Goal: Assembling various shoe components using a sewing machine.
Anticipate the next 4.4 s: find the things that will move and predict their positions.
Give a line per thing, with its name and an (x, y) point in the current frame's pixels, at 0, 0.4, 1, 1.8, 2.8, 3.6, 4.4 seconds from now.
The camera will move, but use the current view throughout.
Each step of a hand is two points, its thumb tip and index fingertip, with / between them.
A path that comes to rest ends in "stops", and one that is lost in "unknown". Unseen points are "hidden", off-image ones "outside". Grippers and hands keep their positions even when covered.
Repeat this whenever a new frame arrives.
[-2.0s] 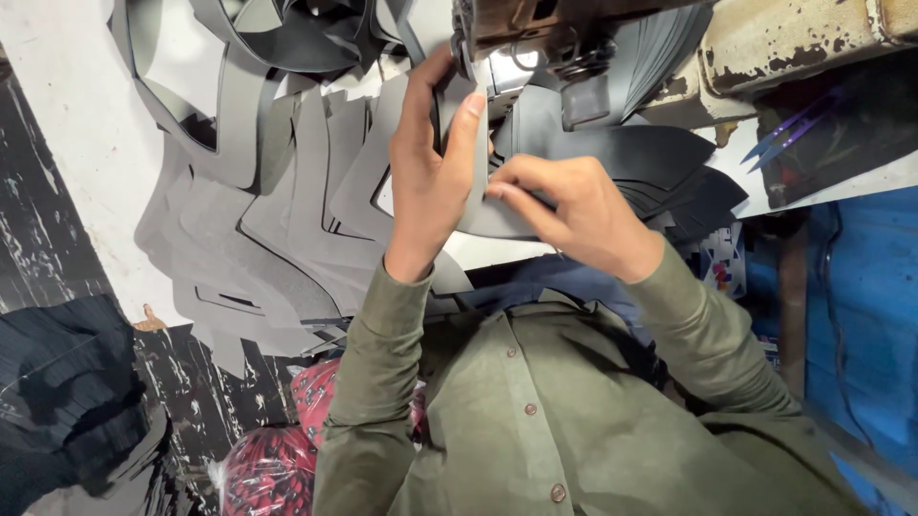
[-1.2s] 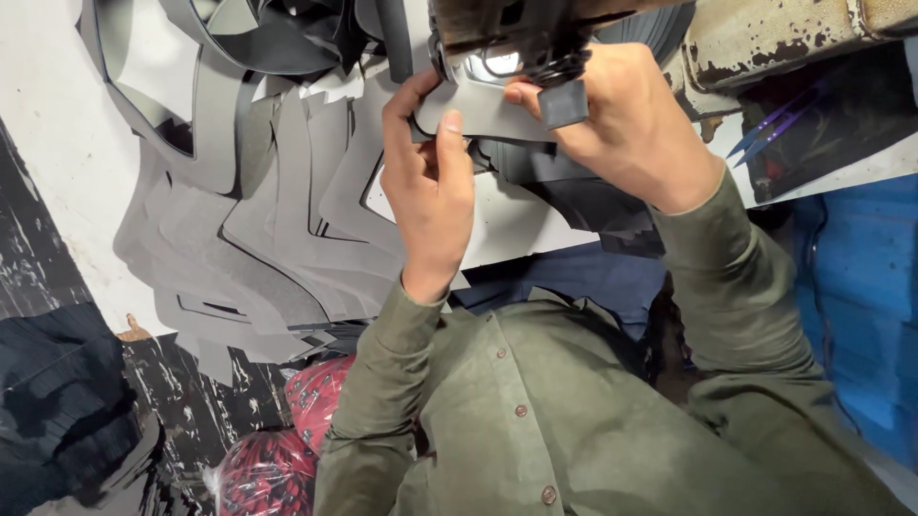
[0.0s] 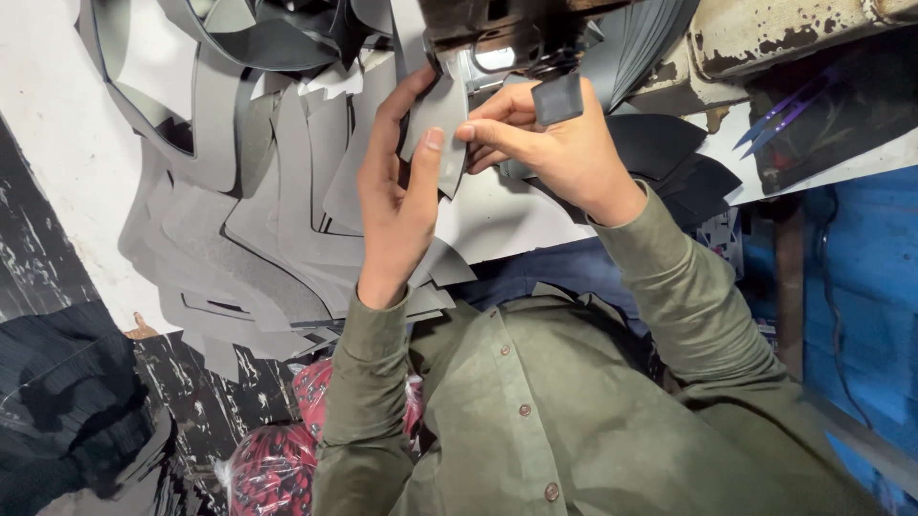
gray curved shoe panel with black backing: (442, 115) (436, 82) (394, 27) hidden hidden hidden hidden
gray curved lining piece: (346, 186) (346, 186) (346, 186) (346, 186) (346, 186) (354, 175) (326, 231)
black curved leather piece: hidden hidden (541, 143) (539, 167) (588, 146) (556, 176) (480, 195)
stack of black leather pieces: (610, 79) (610, 79) (610, 79) (600, 137) (646, 151) (520, 199) (520, 199)
left hand: (434, 134)/(419, 83) (439, 88)/(425, 46) (415, 31)/(400, 1) (508, 202)/(488, 177) (568, 165)/(544, 111) (355, 212)/(316, 197) (313, 282)/(307, 268)
right hand: (475, 127)/(470, 130) (478, 111)/(469, 110) (530, 153)/(560, 109) (586, 221)/(576, 156) (570, 167)/(589, 130) (594, 176)/(590, 166) (486, 223)/(491, 223)

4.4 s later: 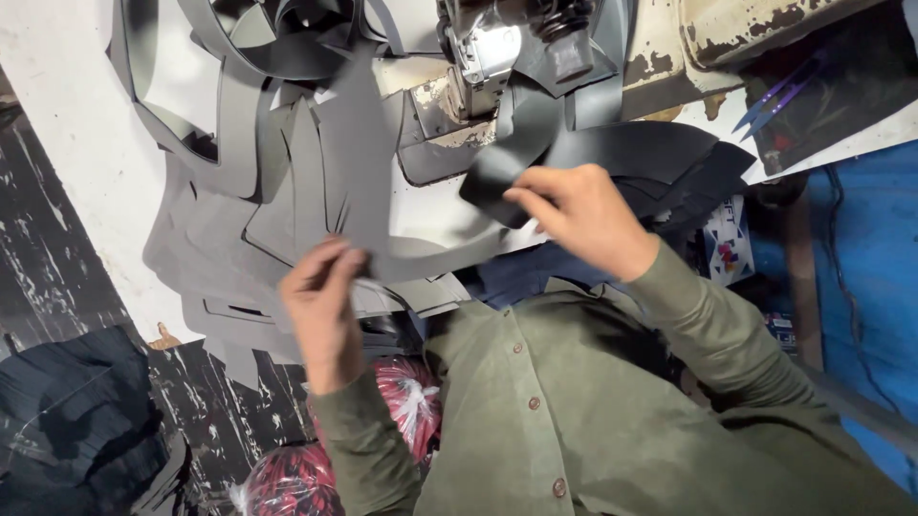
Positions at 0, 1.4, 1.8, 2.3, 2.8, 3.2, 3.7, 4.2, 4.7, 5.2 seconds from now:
gray curved lining piece: (361, 208) (468, 228) (480, 214) (465, 198) (455, 192) (459, 184) (466, 161) (467, 123) (482, 97) (469, 119)
black curved leather piece: (509, 165) (446, 256) (452, 263) (429, 138) (416, 110) (433, 236) (467, 229) (493, 165) (504, 157) (439, 83)
left hand: (351, 254)/(345, 240) (443, 153)/(485, 145) (476, 131)/(491, 88) (456, 103)/(459, 79) (448, 93)/(437, 64) (463, 86)/(439, 56) (460, 90)/(441, 55) (468, 142)/(437, 99) (435, 69)/(424, 30) (448, 88)/(428, 41)
right hand: (516, 192)/(520, 194) (500, 279)/(499, 276) (503, 273)/(493, 268) (467, 257)/(473, 254) (471, 241)/(475, 236) (482, 215)/(481, 209) (491, 186)/(491, 179) (502, 109)/(511, 102) (509, 100)/(511, 88) (489, 141)/(484, 143)

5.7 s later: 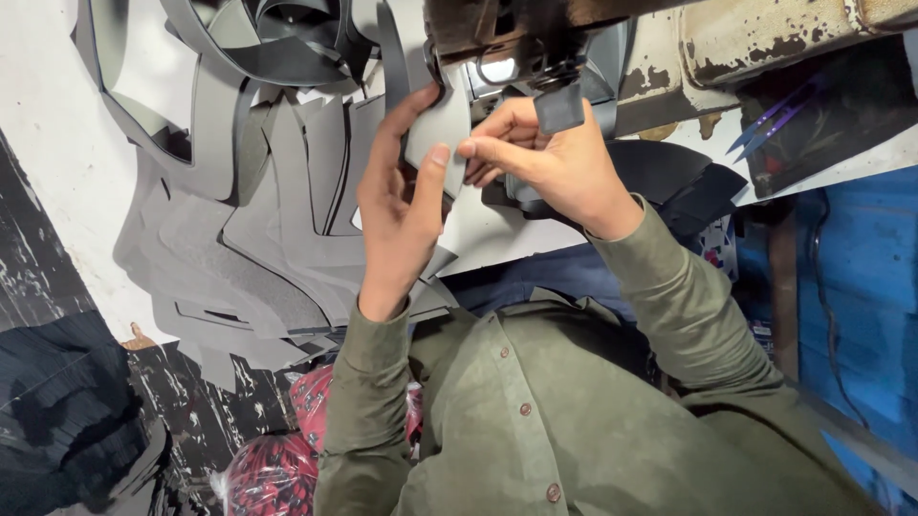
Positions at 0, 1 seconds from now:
gray curved lining piece: (438, 126) (400, 36)
left hand: (440, 147)/(423, 96) (401, 110)/(363, 57)
right hand: (477, 144)/(472, 147) (555, 215)/(594, 128)

